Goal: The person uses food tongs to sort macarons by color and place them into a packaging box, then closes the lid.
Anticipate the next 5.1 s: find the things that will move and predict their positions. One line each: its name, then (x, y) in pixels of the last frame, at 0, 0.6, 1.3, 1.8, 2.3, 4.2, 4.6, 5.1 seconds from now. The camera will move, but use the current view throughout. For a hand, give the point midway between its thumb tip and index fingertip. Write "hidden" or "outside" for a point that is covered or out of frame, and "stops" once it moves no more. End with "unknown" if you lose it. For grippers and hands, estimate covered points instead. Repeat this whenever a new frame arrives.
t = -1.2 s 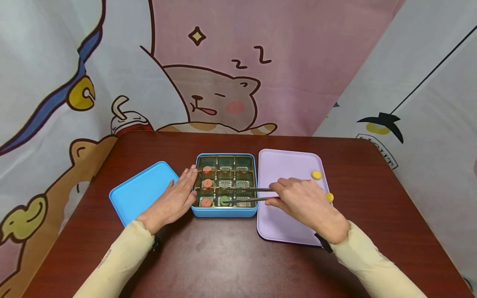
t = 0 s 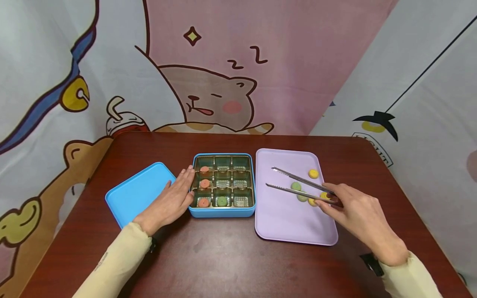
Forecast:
metal food tongs: (302, 186) (325, 185) (329, 193) (327, 189) (326, 190) (323, 189) (319, 188) (311, 188)
green macaron: (296, 187) (296, 187) (296, 187) (297, 184) (297, 183) (293, 181) (289, 180) (279, 180)
right hand: (327, 196) (350, 196) (352, 202) (348, 198) (351, 200) (345, 199) (343, 198) (333, 198)

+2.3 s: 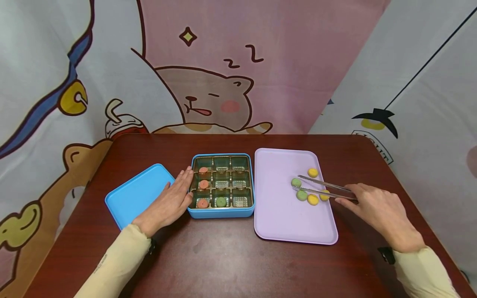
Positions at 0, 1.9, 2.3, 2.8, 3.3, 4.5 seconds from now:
metal food tongs: (326, 189) (322, 188) (318, 187) (310, 187) (295, 183) (263, 178)
green macaron: (296, 182) (291, 180) (287, 179) (277, 180) (263, 177) (231, 176)
right hand: (351, 198) (344, 197) (342, 196) (332, 197) (319, 190) (284, 184)

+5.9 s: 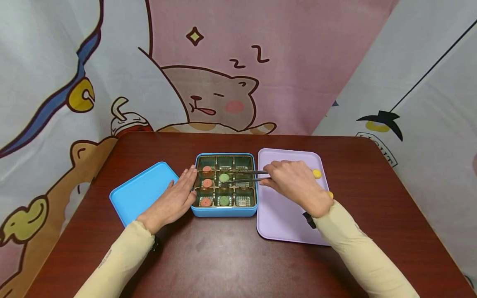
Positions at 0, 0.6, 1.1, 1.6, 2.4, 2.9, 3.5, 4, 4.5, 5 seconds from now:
metal food tongs: (251, 176) (248, 176) (258, 172) (287, 174) (327, 188) (337, 201) (337, 207) (335, 210) (335, 210) (329, 207)
right hand: (271, 181) (270, 180) (280, 177) (308, 183) (351, 200) (361, 211) (359, 218) (357, 219) (356, 220) (351, 216)

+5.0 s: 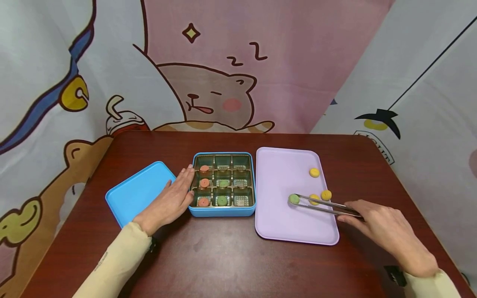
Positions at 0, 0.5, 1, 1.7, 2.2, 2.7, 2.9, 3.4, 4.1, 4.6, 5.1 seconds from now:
metal food tongs: (327, 206) (318, 196) (291, 177) (255, 159) (247, 160) (244, 160) (242, 161) (250, 157) (294, 160) (324, 170) (339, 177)
green macaron: (294, 199) (286, 187) (261, 172) (227, 157) (224, 160) (224, 163) (223, 166) stops
right hand: (350, 216) (340, 205) (312, 185) (276, 165) (270, 166) (265, 164) (265, 164) (274, 163) (319, 171) (345, 181) (361, 189)

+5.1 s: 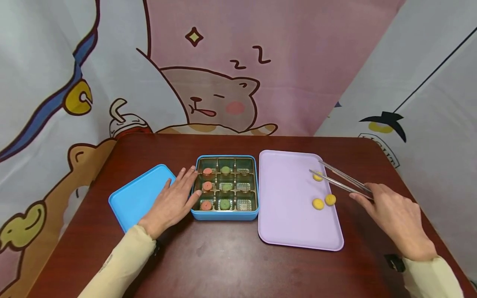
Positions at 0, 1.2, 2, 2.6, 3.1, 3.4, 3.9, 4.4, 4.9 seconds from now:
metal food tongs: (343, 181) (340, 190) (338, 190) (335, 189) (327, 190) (318, 192) (310, 193) (297, 197) (288, 201)
yellow macaron: (317, 176) (311, 180) (309, 179) (305, 177) (295, 178) (286, 180) (277, 183) (264, 188) (256, 193)
right hand: (365, 194) (362, 203) (360, 202) (357, 202) (348, 201) (340, 201) (331, 204) (318, 206) (311, 208)

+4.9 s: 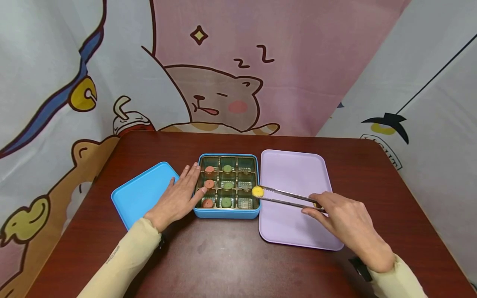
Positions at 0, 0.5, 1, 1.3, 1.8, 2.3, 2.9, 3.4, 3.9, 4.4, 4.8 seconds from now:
metal food tongs: (290, 199) (283, 202) (280, 202) (279, 202) (278, 202) (281, 198) (319, 199) (345, 205) (361, 208) (368, 212) (368, 212)
yellow macaron: (258, 191) (251, 196) (248, 198) (248, 198) (247, 199) (244, 204) stops
right hand: (313, 207) (306, 208) (301, 208) (301, 208) (300, 206) (306, 206) (341, 211) (369, 218) (386, 223) (394, 227) (395, 228)

